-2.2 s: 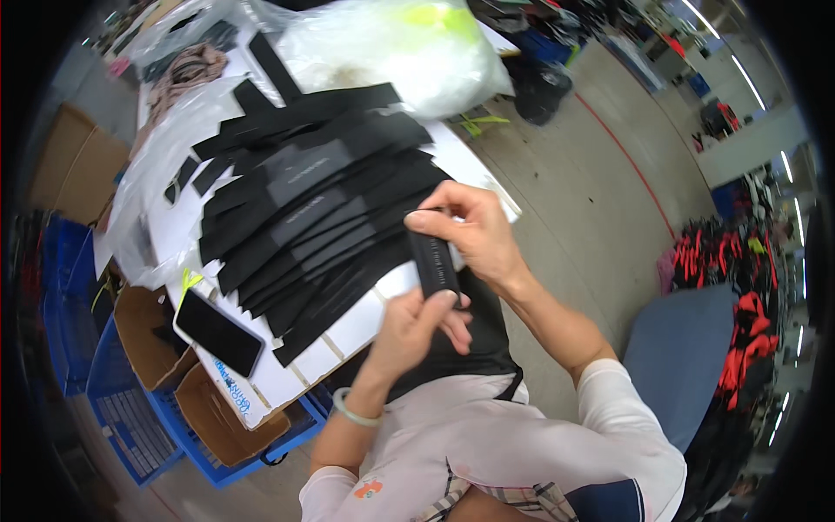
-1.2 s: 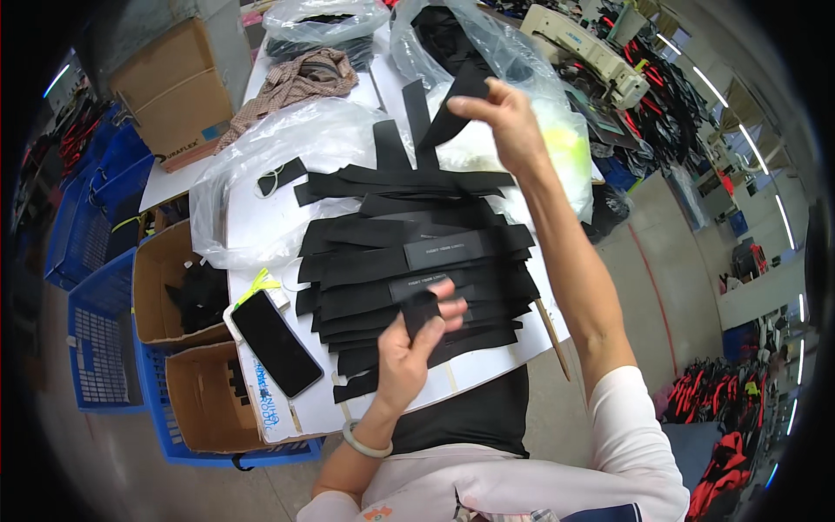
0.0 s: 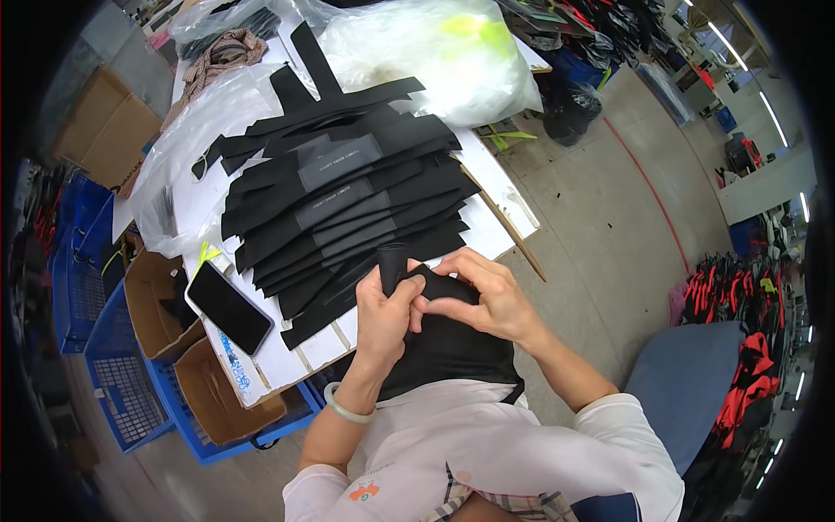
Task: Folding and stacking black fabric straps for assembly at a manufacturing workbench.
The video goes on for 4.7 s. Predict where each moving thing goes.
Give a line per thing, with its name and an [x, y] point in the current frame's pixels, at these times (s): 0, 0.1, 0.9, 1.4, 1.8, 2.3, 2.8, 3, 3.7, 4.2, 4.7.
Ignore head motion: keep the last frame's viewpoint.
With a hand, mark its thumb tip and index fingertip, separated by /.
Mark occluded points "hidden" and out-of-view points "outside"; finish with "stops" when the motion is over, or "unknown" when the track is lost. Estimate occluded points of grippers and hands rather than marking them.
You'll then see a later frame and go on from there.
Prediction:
black label sleeve with white lettering: [393, 270] [396, 272] [387, 272] [398, 280] [400, 281] [376, 266] [346, 240] [346, 248] [362, 270] [386, 250] [466, 286]
long black fabric strap: [441, 284] [444, 289] [450, 287] [455, 286] [449, 296] [450, 297] [422, 283] [418, 282] [418, 300] [399, 273] [486, 258]
left hand: [423, 279]/[426, 273] [422, 280]/[425, 273] [413, 268]/[424, 274] [403, 259]/[420, 265] [397, 247]/[414, 252] [393, 247]/[389, 246] [348, 223]/[365, 225] [340, 226]/[364, 235] [370, 234]/[383, 246] [435, 258]/[445, 265] [492, 310]/[499, 296]
right hand: [437, 302]/[447, 274] [435, 306]/[445, 275] [437, 281]/[441, 272] [447, 298]/[449, 275] [459, 308]/[463, 298] [434, 313]/[439, 276] [420, 318]/[396, 283] [426, 313]/[402, 284] [425, 324]/[416, 300] [474, 320]/[469, 280] [491, 256]/[467, 225]

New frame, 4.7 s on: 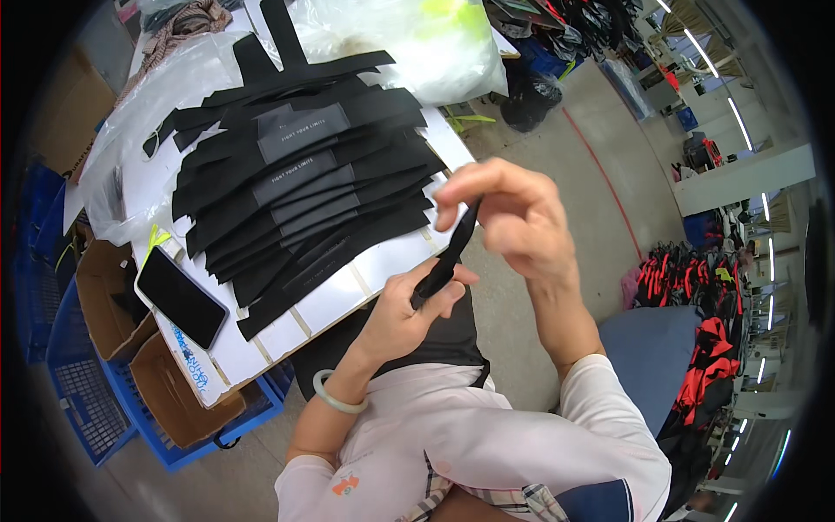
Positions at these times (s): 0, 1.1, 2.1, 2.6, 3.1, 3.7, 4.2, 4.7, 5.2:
black label sleeve with white lettering: [441, 268] [430, 237] [288, 168] [284, 133] stops
long black fabric strap: [459, 238] [429, 242] [289, 168] [283, 133] stops
short black fabric sleeve: [189, 136] [189, 136] [189, 136] [189, 136] [195, 144] [322, 184] [406, 259] [428, 270] [444, 206]
left hand: [464, 292]/[469, 278] [448, 266]/[457, 277] [414, 228]/[426, 229] [381, 251]/[382, 238] [394, 256]/[394, 245] [308, 247]/[330, 214] [385, 256]/[392, 268] [404, 254]/[406, 275] [460, 251]/[442, 211]
right hand: [475, 234]/[445, 202] [425, 178]/[430, 196] [356, 170]/[343, 161] [252, 106]/[232, 102] [187, 135]/[185, 137] [313, 145]/[311, 119] [437, 226]/[422, 225] [452, 246]/[438, 239] [468, 234]/[466, 219]

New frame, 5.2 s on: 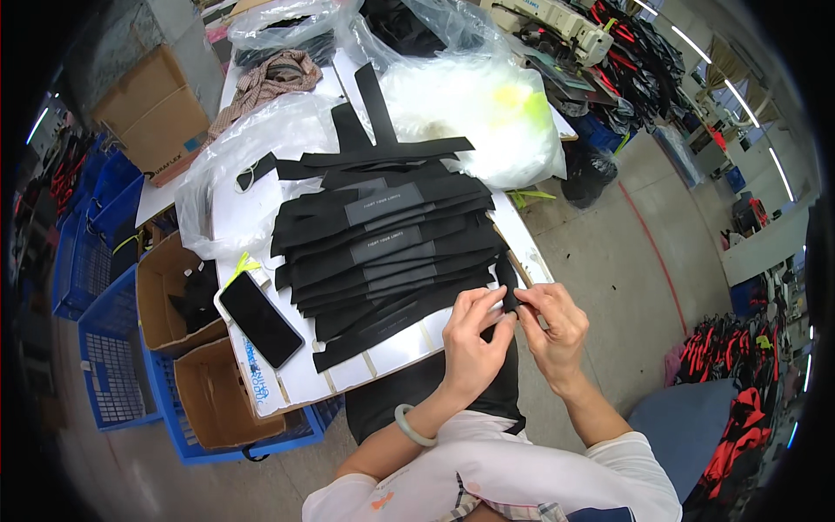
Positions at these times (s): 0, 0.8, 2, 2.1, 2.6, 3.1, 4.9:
short black fabric sleeve: [508, 282] [480, 289] [488, 299] [488, 301] [490, 326] [477, 325] [469, 334]
left hand: [517, 320]/[506, 286] [474, 300]/[477, 298] [493, 319]/[489, 328] [498, 321]/[493, 333] [475, 312]/[478, 333] [457, 307]/[462, 325] [464, 335]/[476, 323]
right hand: [525, 306]/[525, 295] [494, 304]/[491, 299] [508, 328]/[504, 304] [509, 326]/[506, 303] [503, 329]/[502, 303] [489, 317]/[467, 293] [484, 333]/[485, 312]

